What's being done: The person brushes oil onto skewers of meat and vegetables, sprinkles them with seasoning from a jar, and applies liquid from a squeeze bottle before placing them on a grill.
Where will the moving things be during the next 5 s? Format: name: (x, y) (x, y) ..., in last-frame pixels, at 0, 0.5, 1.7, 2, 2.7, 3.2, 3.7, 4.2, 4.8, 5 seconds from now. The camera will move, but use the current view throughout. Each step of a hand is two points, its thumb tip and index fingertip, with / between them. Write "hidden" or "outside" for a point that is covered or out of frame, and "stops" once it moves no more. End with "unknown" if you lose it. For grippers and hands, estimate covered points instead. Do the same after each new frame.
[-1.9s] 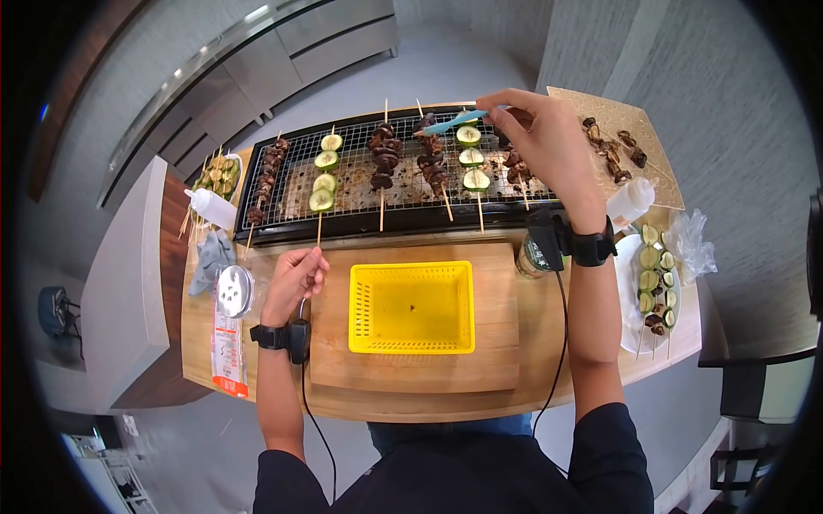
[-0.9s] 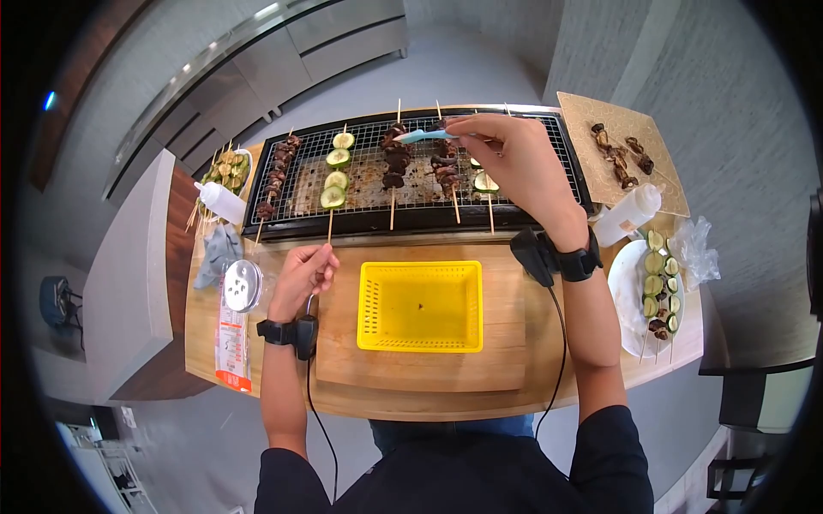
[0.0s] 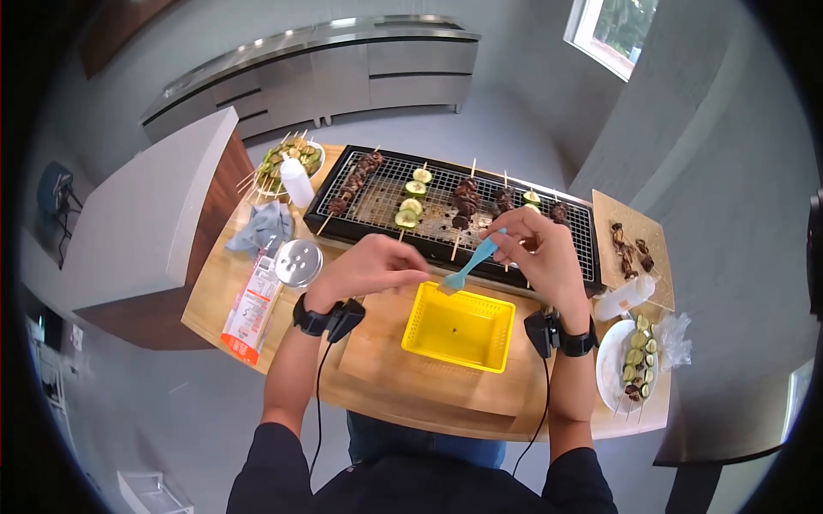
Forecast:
light blue basting brush: (473, 261) (441, 244) (399, 167) (459, 229) (377, 163) (369, 170) (376, 160) (380, 149) (392, 140) (403, 142)
left hand: (425, 279)/(422, 277) (452, 244)/(469, 218) (389, 175)/(399, 162) (443, 233)/(445, 227) (459, 273)/(446, 270) (452, 271)/(439, 267) (445, 262)/(432, 259) (450, 269)/(436, 262) stops
right hand: (500, 237)/(495, 226) (496, 241)/(489, 227) (482, 238)/(476, 218) (458, 238)/(465, 222) (404, 139)/(405, 143) (389, 144)/(390, 148) (398, 136)/(399, 139) (403, 129)/(406, 133) (417, 125)/(418, 128) (430, 125)/(431, 129)

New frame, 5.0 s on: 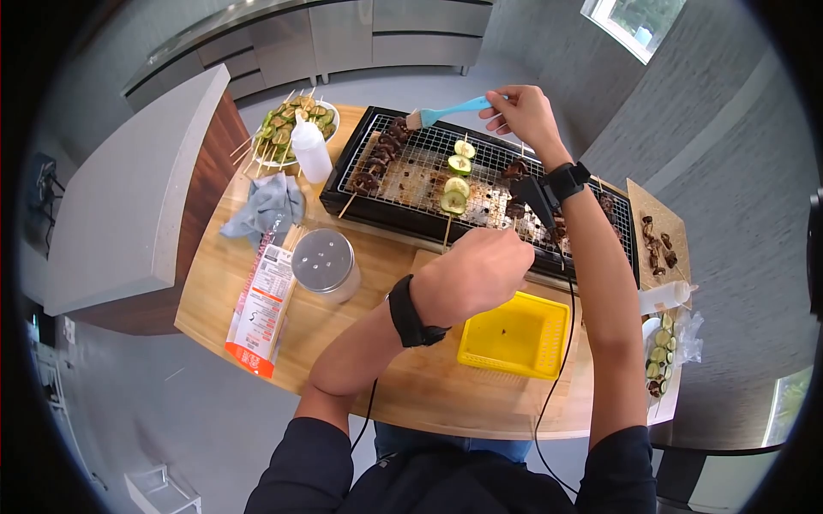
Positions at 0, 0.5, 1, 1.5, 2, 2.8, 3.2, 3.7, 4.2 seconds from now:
light blue basting brush: (453, 109) (458, 110) (459, 114) (545, 147) (592, 206) (584, 215) (586, 215) (601, 213) (589, 208)
left hand: (524, 281)/(506, 271) (527, 280)/(509, 270) (523, 281)/(504, 269) (513, 268)/(502, 249) (515, 270)/(519, 250) (509, 250)/(507, 243) stops
right hand: (490, 94)/(487, 98) (488, 95)/(486, 100) (491, 98)/(488, 104) (589, 136)/(579, 140) (632, 209)/(620, 204) (616, 215)/(610, 209) (622, 216)/(616, 212) (637, 215)/(629, 211) (623, 214)/(616, 210)

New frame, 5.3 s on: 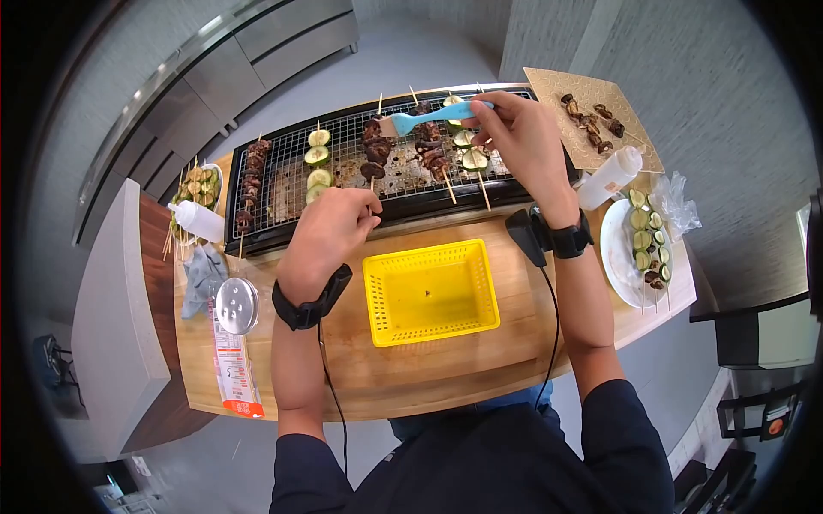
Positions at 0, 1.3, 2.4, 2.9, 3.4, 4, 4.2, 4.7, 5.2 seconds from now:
light blue basting brush: (435, 116) (428, 101) (424, 122) (445, 102) (462, 114) (431, 116) (432, 120) (440, 115) (453, 111)
meat skewer with a dark round end piece: (377, 148) (378, 146) (370, 147) (369, 147) (362, 142) (380, 121) (387, 123) (383, 128) (377, 132)
left hand: (373, 221)/(372, 215) (385, 228)/(384, 217) (387, 231)/(382, 216) (381, 218)/(375, 212) (351, 191)/(344, 193) (336, 175)/(341, 188) stops
right hand: (477, 107)/(472, 106) (474, 103)/(470, 94) (463, 114)/(456, 100) (484, 105)/(482, 91) (496, 94)/(496, 83) (487, 91)/(476, 83) (480, 100)/(472, 90) (488, 95)/(482, 84) (501, 93)/(493, 85)

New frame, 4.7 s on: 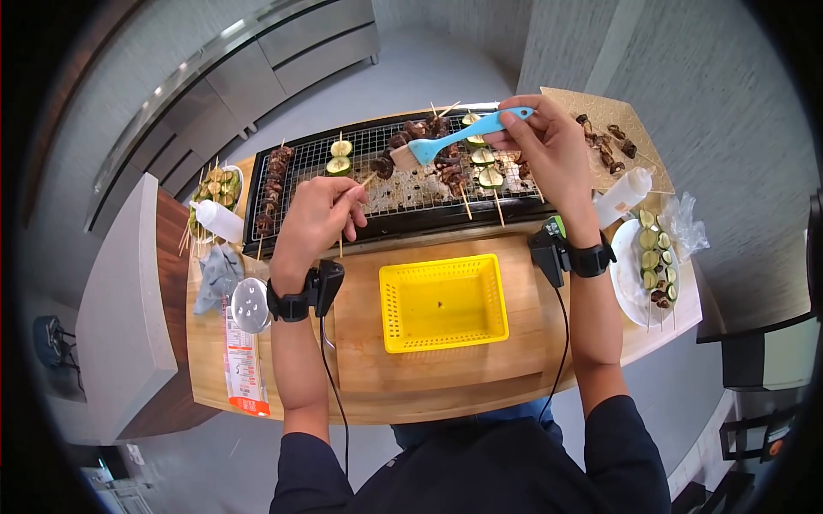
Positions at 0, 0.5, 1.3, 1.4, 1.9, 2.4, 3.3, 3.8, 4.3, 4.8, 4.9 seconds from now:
light blue basting brush: (460, 134) (473, 131) (473, 128) (473, 128) (479, 125) (483, 124) (469, 125) (468, 133) (469, 117) stops
meat skewer with a dark round end piece: (405, 143) (399, 147) (397, 151) (396, 152) (396, 156) (400, 156) (403, 163) (398, 160) (402, 159) (392, 157) (390, 155)
left hand: (359, 188)/(364, 203) (358, 190)/(362, 201) (354, 192)/(359, 201) (355, 192)/(358, 199) (352, 192)/(354, 198) (351, 192)/(354, 198) (352, 194)/(354, 193) (348, 192)/(350, 193) (348, 194)/(351, 194) (342, 190)/(346, 191) (340, 189)/(344, 190)
right hand: (507, 116)/(500, 105) (518, 115)/(511, 106) (520, 111)/(514, 105) (517, 112)/(513, 104) (524, 109)/(519, 102) (527, 108)/(521, 101) (515, 116)/(506, 106) (512, 118)/(505, 109) (516, 117)/(508, 103) stops

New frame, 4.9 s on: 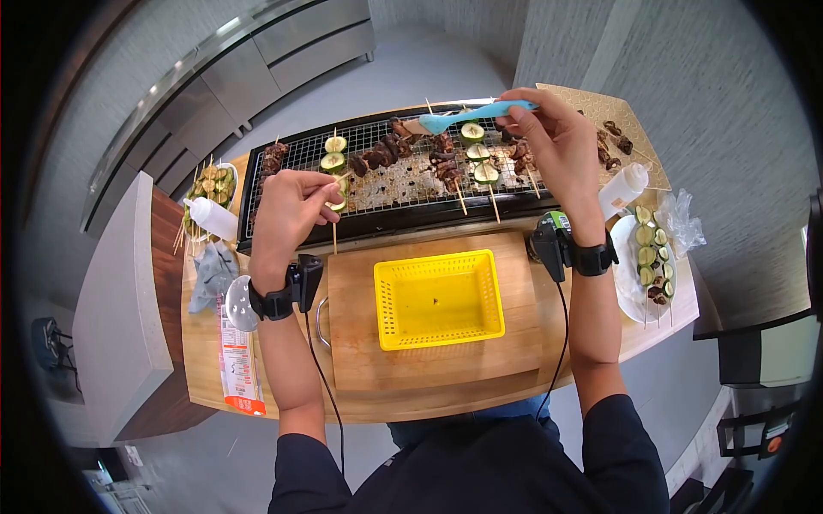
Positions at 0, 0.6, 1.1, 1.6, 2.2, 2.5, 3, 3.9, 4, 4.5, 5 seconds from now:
light blue basting brush: (468, 116) (468, 116) (467, 116) (467, 111) (459, 120) (458, 125) (462, 126) (465, 117) (460, 118) (428, 141) (445, 128)
meat skewer with a dark round end piece: (385, 150) (378, 145) (375, 141) (376, 138) (376, 137) (376, 137) (376, 136) (376, 138) (376, 139) (389, 136) (384, 138)
right hand: (516, 112)/(506, 98) (514, 111)/(505, 96) (511, 112)/(503, 98) (510, 113)/(501, 100) (505, 124)/(493, 108) (502, 120)/(494, 107) (505, 117)/(497, 105) (512, 110)/(504, 98) (508, 111)/(500, 98) (480, 125)/(468, 111) (495, 118)/(485, 104)

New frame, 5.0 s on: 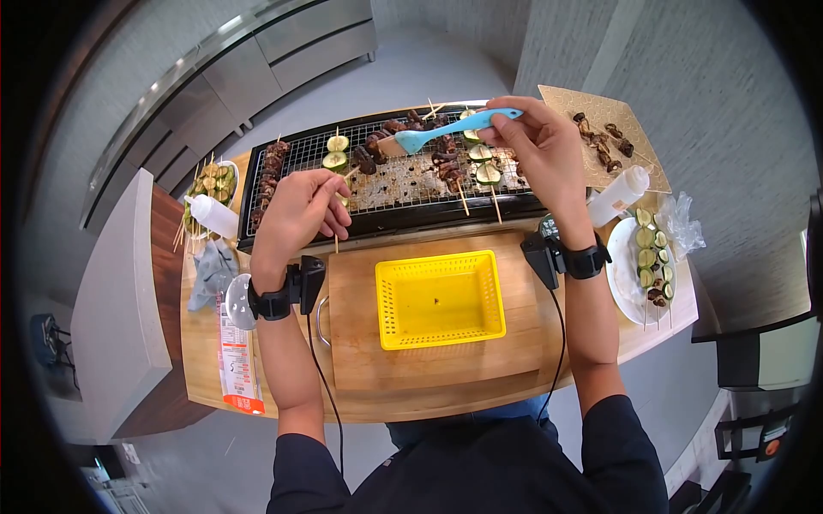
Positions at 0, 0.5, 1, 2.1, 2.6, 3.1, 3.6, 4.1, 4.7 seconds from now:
light blue basting brush: (449, 128) (466, 144) (453, 227) (453, 287) stops
meat skewer with a dark round end piece: (387, 137) (371, 130) (378, 151) (390, 156) stops
meat skewer: (521, 156) (521, 156) (521, 156) (521, 156) (527, 144) (528, 146) (539, 142) stops
left hand: (337, 181)/(345, 200) (346, 175)/(351, 193) (370, 191)/(369, 209) (398, 211)/(386, 223) (397, 208)/(386, 225) (388, 205)/(378, 224) (340, 206)/(323, 227) (347, 228)/(333, 239) (327, 202)/(326, 222)
right hand: (499, 119)/(489, 105) (516, 117)/(508, 109) (482, 189)/(470, 186) (509, 227)/(511, 223) (541, 179)/(554, 185) (549, 187)/(558, 199) (556, 187)/(566, 202) (499, 191)/(514, 195) (496, 207)/(510, 208)

